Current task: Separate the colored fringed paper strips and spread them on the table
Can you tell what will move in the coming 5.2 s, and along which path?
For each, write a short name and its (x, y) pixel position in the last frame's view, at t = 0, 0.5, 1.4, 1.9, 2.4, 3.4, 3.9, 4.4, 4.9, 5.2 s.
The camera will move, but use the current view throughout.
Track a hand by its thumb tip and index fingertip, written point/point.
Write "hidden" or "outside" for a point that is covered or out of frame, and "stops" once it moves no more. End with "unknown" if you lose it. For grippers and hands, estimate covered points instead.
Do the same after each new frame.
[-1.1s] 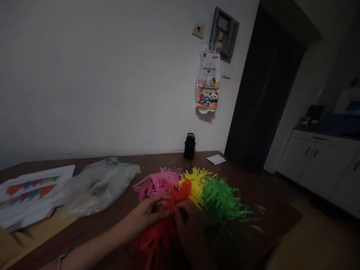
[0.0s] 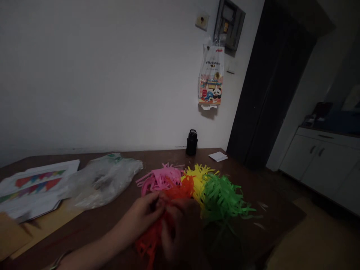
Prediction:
orange-red fringed paper strip: (165, 214) (164, 220) (160, 224) stops
left hand: (167, 206)/(167, 207) (168, 205)/(168, 206) (168, 213)/(168, 202) (166, 215)/(167, 203) stops
right hand: (174, 218)/(168, 203) (180, 210)/(177, 198) (169, 218)/(165, 217) (165, 220)/(165, 218) (170, 217)/(164, 222) (169, 219)/(163, 221) (168, 218)/(163, 222) stops

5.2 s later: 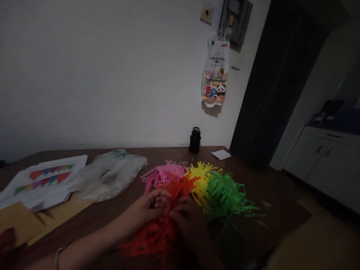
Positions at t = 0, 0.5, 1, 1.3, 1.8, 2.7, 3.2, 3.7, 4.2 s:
orange-red fringed paper strip: (164, 219) (164, 219) (165, 219) (165, 219) (165, 219) (166, 221) (166, 221) (169, 213) (168, 210)
left hand: (170, 212)/(171, 199) (169, 213)/(171, 200) (169, 213)/(171, 201) (169, 213)/(171, 201) (170, 214)/(172, 201) (175, 215)/(174, 206) (173, 213)/(173, 203) (164, 209)/(169, 205) (160, 216)/(169, 215)
right hand: (172, 211)/(168, 219) (173, 213)/(170, 219) (172, 213)/(169, 218) (173, 213)/(169, 218) (173, 215)/(170, 218) (178, 219)/(175, 218) (175, 217)/(173, 217) (188, 210)/(186, 210) (185, 211)/(176, 200)

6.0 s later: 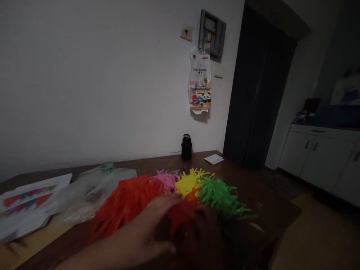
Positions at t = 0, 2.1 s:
orange-red fringed paper strip: (180, 216) outside
right hand: (191, 223)/(184, 215) outside

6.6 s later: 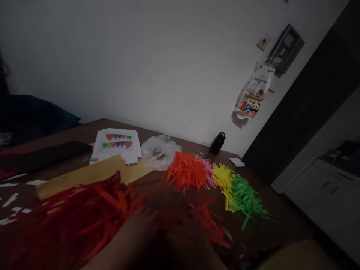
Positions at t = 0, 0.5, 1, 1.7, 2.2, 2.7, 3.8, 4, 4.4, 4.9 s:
orange-red fringed paper strip: (170, 218) (171, 214) (171, 212) (166, 217) (165, 220) (166, 217) (163, 217) (165, 217) (165, 221) (163, 219)
right hand: (170, 236)/(170, 241) (237, 227)/(229, 214) (163, 223)/(158, 221) (169, 224)/(165, 228) (168, 228)/(168, 228) (170, 215)/(173, 203) (169, 218)/(166, 221) (164, 223)/(165, 229) (177, 225)/(176, 224) (170, 216)/(169, 223)

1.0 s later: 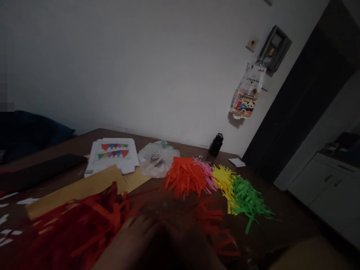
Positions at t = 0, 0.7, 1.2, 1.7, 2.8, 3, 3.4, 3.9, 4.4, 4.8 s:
orange-red fringed paper strip: (172, 220) (166, 226) (165, 229) (166, 226) (163, 227) (165, 226) (165, 230) (163, 229) (162, 229) (162, 231)
right hand: (163, 232)/(158, 231) (169, 234)/(166, 238) (169, 238)/(169, 238) (170, 224)/(173, 211) (169, 227)/(166, 231) (164, 233)/(165, 239) (178, 233)/(177, 232) (170, 225)/(170, 233) (161, 235)/(166, 241) (166, 231)/(167, 235)

